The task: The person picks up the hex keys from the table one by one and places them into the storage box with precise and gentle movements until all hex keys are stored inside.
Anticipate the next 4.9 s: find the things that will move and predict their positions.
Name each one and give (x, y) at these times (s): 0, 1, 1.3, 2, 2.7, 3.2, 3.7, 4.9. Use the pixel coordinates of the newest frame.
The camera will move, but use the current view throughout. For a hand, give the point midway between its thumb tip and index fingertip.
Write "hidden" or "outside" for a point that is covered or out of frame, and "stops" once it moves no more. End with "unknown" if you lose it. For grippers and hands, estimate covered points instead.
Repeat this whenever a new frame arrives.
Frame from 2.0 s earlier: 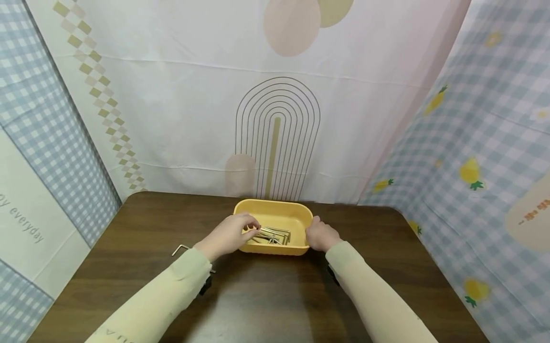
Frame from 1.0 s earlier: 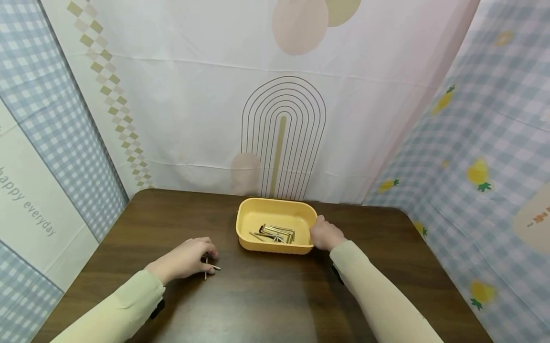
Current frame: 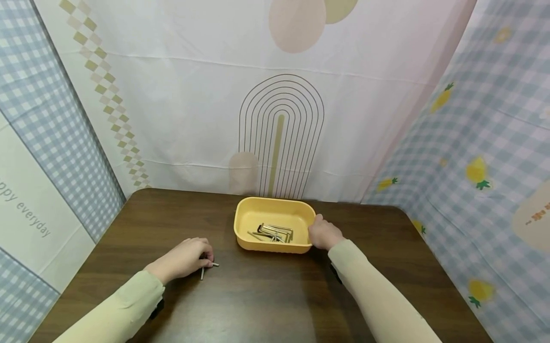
small silver hex key: (213, 264) (223, 251) (234, 241) (264, 228) (270, 230) (270, 230) (270, 231) hidden
left hand: (213, 264) (225, 251) (236, 243) (263, 229) (271, 231) (270, 230) (270, 230) (211, 256)

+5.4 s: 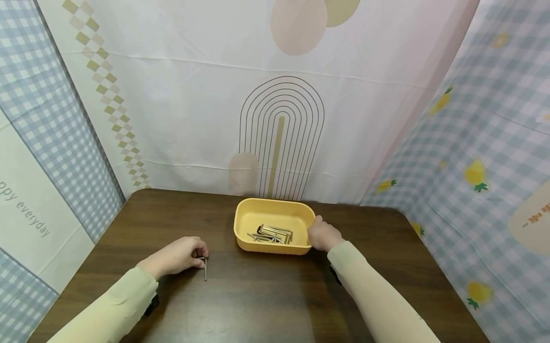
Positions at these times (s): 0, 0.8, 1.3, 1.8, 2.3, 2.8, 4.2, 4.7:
silver hex key: (205, 268) (212, 268) (213, 254) (227, 232) (266, 220) (272, 231) stops
left hand: (208, 261) (210, 265) (210, 255) (229, 232) (266, 220) (270, 229) (225, 233) (202, 249)

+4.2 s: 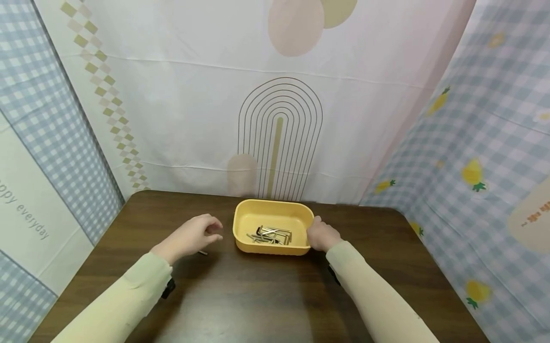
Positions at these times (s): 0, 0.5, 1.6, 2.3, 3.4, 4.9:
long metal hex key: (202, 252) (197, 251) hidden (218, 233) (267, 218) hidden
left hand: (224, 234) (201, 250) unknown

